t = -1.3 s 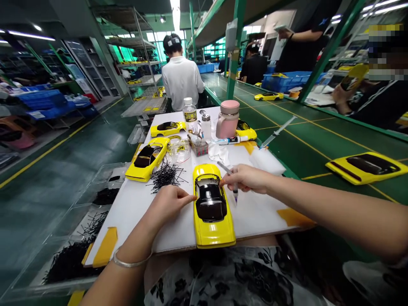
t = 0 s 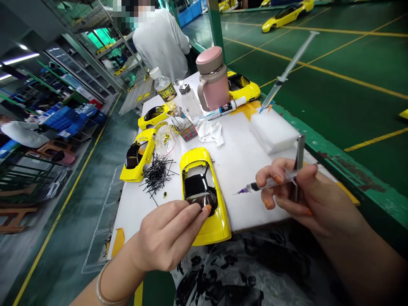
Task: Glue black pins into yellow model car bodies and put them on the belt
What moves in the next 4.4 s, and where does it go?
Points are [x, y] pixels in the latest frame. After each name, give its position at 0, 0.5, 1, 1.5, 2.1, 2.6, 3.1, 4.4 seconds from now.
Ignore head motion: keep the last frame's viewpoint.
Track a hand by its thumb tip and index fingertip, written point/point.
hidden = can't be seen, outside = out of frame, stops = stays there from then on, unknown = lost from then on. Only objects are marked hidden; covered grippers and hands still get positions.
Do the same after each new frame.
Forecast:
glue syringe with purple tip: [271, 182] [277, 189] [289, 213] [215, 237] [197, 228] [202, 227] [218, 216] [223, 212]
metal tweezers: [298, 167] [301, 175] [341, 191] [241, 222] [212, 218] [216, 212] [234, 198] [239, 194]
thin black pin: hidden hidden hidden hidden [169, 181] [168, 180] [159, 175] [158, 175]
left hand: [196, 219]/[204, 209] [197, 213]/[199, 195] [193, 210]/[205, 197] [165, 175]/[168, 166] [166, 178]/[165, 177] [165, 179]/[163, 177] [163, 178]/[158, 177] [162, 178]/[157, 177]
right hand: [303, 165]/[278, 183] [367, 165]/[285, 198] [356, 183]/[310, 226] [228, 216]/[229, 238] [199, 211]/[210, 229] [206, 205]/[215, 228] [223, 191]/[231, 215] [226, 186]/[236, 212]

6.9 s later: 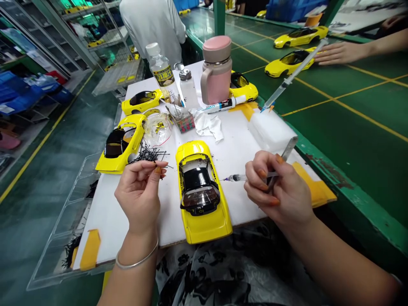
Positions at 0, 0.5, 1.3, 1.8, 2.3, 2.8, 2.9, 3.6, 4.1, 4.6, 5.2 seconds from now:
glue syringe with purple tip: [255, 176] [257, 173] [297, 108] stops
metal tweezers: [282, 159] [288, 156] outside outside [243, 264] [242, 226] [238, 220] [234, 216] [238, 213] [236, 225] [293, 171]
thin black pin: [159, 167] [160, 166] [137, 169] [201, 275] [207, 251] [209, 216] [209, 211] [208, 207] [213, 204] [214, 207] hidden
left hand: [162, 167]/[154, 165] [162, 167]/[154, 165] [145, 174]/[139, 166] [202, 274]/[191, 246] [203, 259]/[192, 229] [174, 232]/[161, 209] [164, 221]/[153, 203] [174, 212]/[160, 192] [189, 210]/[177, 178] [190, 211]/[179, 178] [188, 206]/[172, 179]
right hand: [272, 152]/[266, 178] [283, 143]/[279, 172] [375, 57]/[299, 123] [212, 273]/[206, 271] [216, 242]/[215, 244] [221, 214]/[216, 222] [220, 208]/[215, 215] [217, 207]/[215, 209] [223, 203]/[218, 204] [224, 210]/[217, 207] [263, 168]/[245, 170]

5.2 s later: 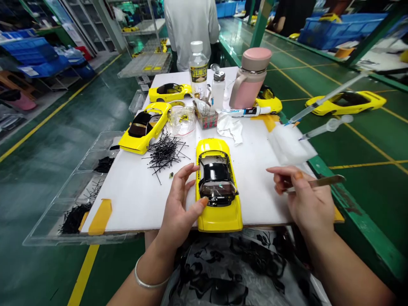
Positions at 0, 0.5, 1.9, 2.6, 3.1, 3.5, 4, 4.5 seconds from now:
metal tweezers: [316, 183] [285, 152] [254, 149] [257, 147] [256, 149] [253, 151] [254, 151] [257, 150]
right hand: [285, 175]/[265, 174] [258, 157]/[257, 156] [240, 151]/[237, 153] stops

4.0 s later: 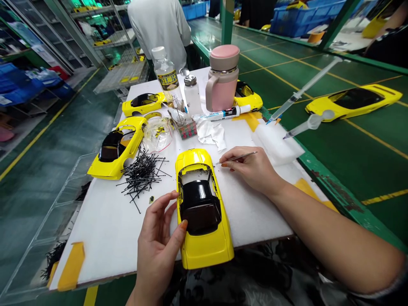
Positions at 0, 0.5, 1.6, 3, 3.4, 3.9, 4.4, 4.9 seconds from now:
metal tweezers: [237, 158] [239, 157] [233, 159] [236, 157] [236, 157] [262, 178] [262, 237] [257, 239]
right hand: [223, 162]/[220, 164] [224, 162]/[222, 164] [221, 164]/[217, 166] [224, 163]/[219, 164] [224, 163]/[220, 164] [236, 175]/[228, 179] [249, 216]/[230, 217] [246, 223]/[227, 218]

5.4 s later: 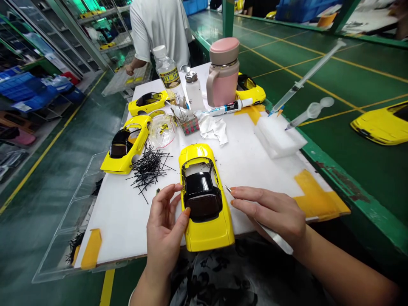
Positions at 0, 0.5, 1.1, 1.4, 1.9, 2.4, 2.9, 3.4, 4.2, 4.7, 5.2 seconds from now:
metal tweezers: [259, 222] [261, 217] [261, 215] [262, 215] [263, 215] [262, 213] stops

